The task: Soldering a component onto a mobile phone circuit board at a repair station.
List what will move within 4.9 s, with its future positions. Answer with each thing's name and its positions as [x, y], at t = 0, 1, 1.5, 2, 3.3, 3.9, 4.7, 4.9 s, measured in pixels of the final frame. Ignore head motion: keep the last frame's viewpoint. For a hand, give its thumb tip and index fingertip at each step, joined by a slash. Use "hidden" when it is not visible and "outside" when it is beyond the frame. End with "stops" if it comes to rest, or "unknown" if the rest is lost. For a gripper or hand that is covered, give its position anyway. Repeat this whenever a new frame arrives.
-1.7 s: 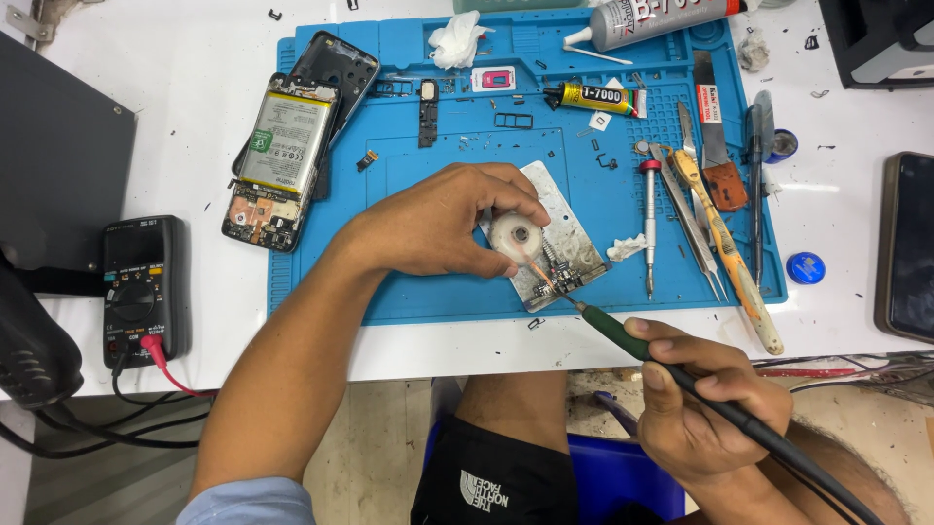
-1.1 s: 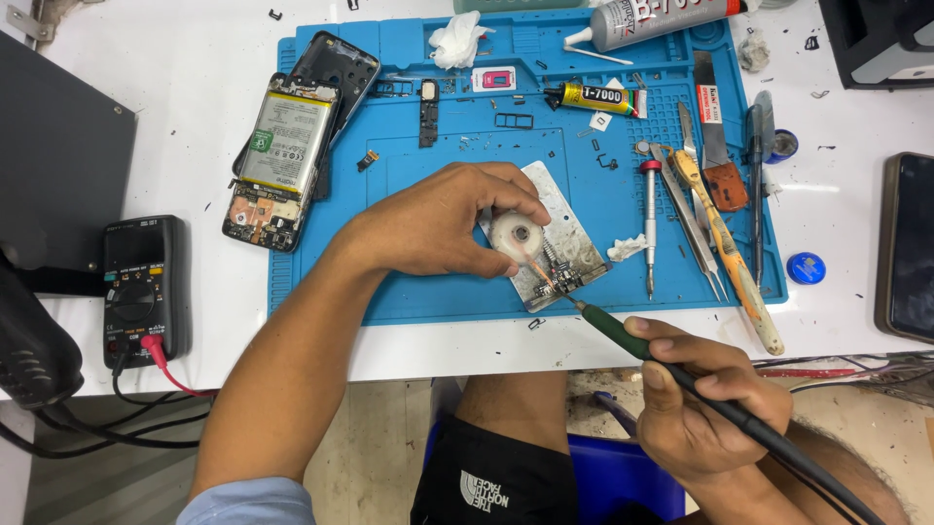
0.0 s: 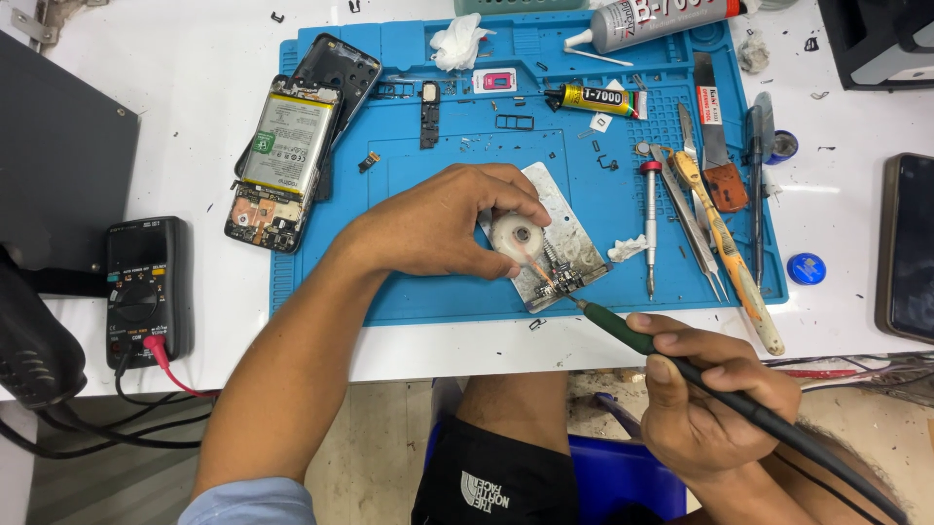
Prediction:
right hand: [659, 362]/[722, 378] [659, 358]/[718, 370] [662, 356]/[719, 365] [661, 354]/[720, 363] [675, 357]/[745, 372] [667, 356]/[732, 368] [659, 359]/[722, 375] [658, 359]/[721, 372]

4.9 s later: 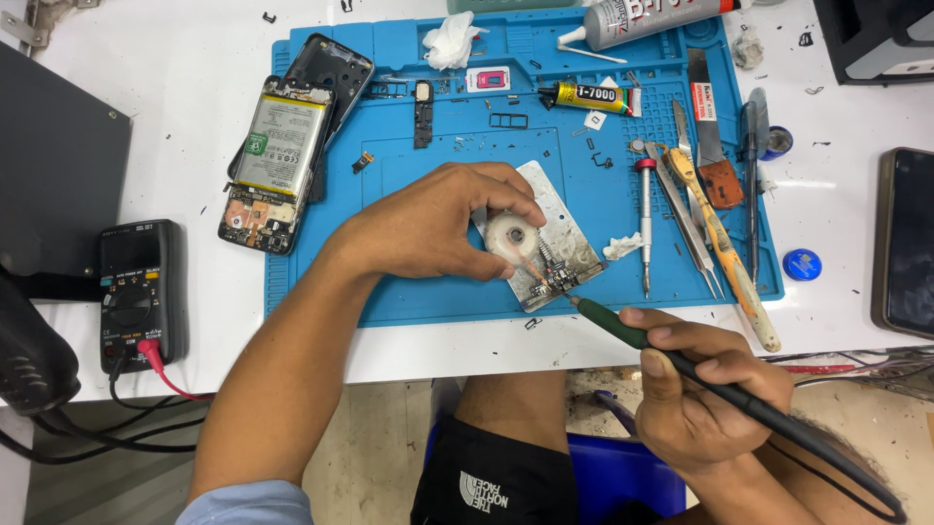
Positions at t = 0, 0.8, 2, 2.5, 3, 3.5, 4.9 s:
green and black soldering iron: [712, 379] [711, 310] [679, 227] [678, 227] [673, 222] stops
round white spool of copper desoldering wick: [512, 236] [498, 271] [493, 278] stops
left hand: [504, 271]/[546, 226] [498, 319]/[513, 261] [492, 328]/[504, 263] [492, 335]/[499, 266] stops
right hand: [652, 357]/[715, 369] [681, 309]/[735, 300] [673, 243]/[700, 194] [668, 242]/[699, 197] [662, 236]/[687, 184] [658, 234]/[684, 182] [664, 230]/[691, 181]

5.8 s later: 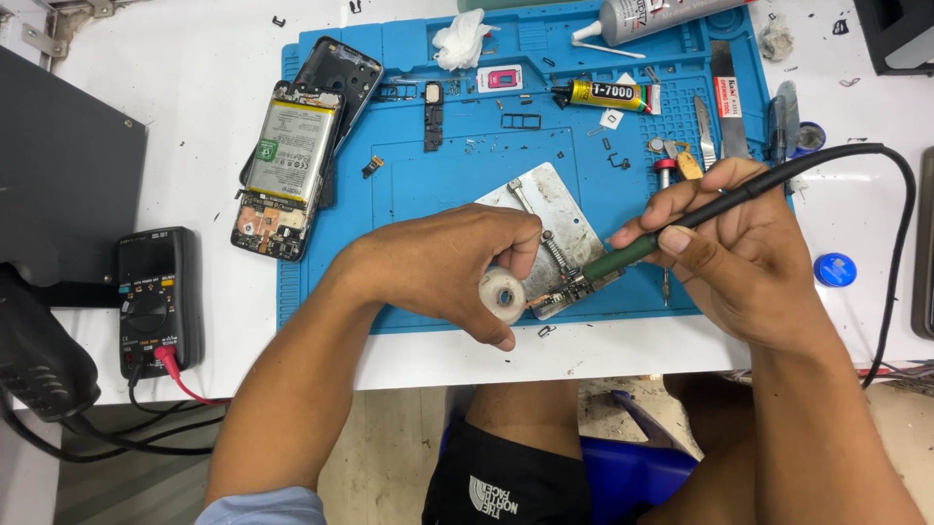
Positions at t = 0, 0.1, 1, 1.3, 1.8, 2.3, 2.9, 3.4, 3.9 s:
left hand: [504, 350]/[507, 279] [504, 350]/[507, 279] [514, 342]/[512, 273] [515, 341]/[515, 272] [519, 339]/[516, 268] [520, 340]/[515, 269] [524, 338]/[519, 266] [520, 339]/[515, 273] [514, 346]/[512, 278]
right hand: [673, 240]/[701, 189] [672, 241]/[700, 190] [687, 236]/[716, 182] [692, 236]/[720, 182] [690, 237]/[723, 185] stops

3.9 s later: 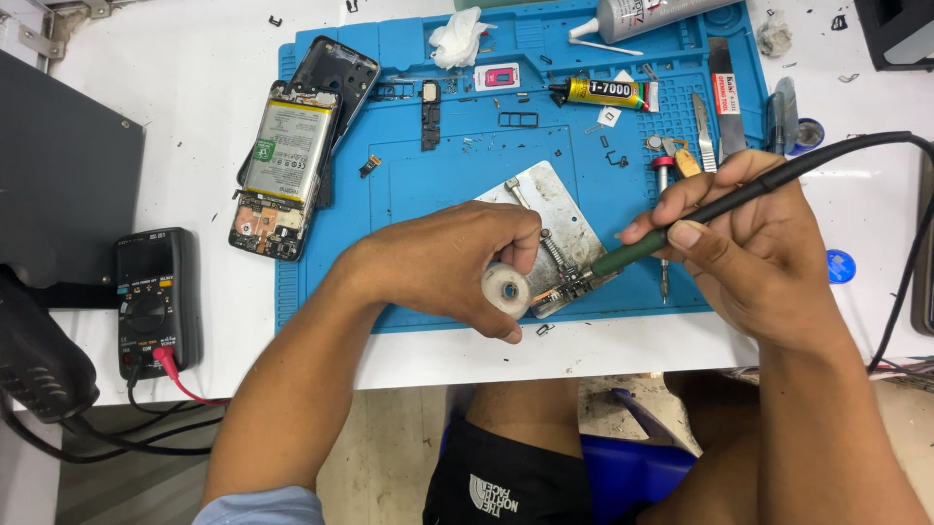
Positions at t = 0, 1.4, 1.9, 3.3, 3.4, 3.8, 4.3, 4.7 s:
green and black soldering iron: [696, 217] [704, 218] [696, 217] [685, 204] stops
right hand: [683, 234]/[715, 181] [693, 232]/[819, 125] [680, 230]/[797, 125] [672, 219]/[727, 119] stops

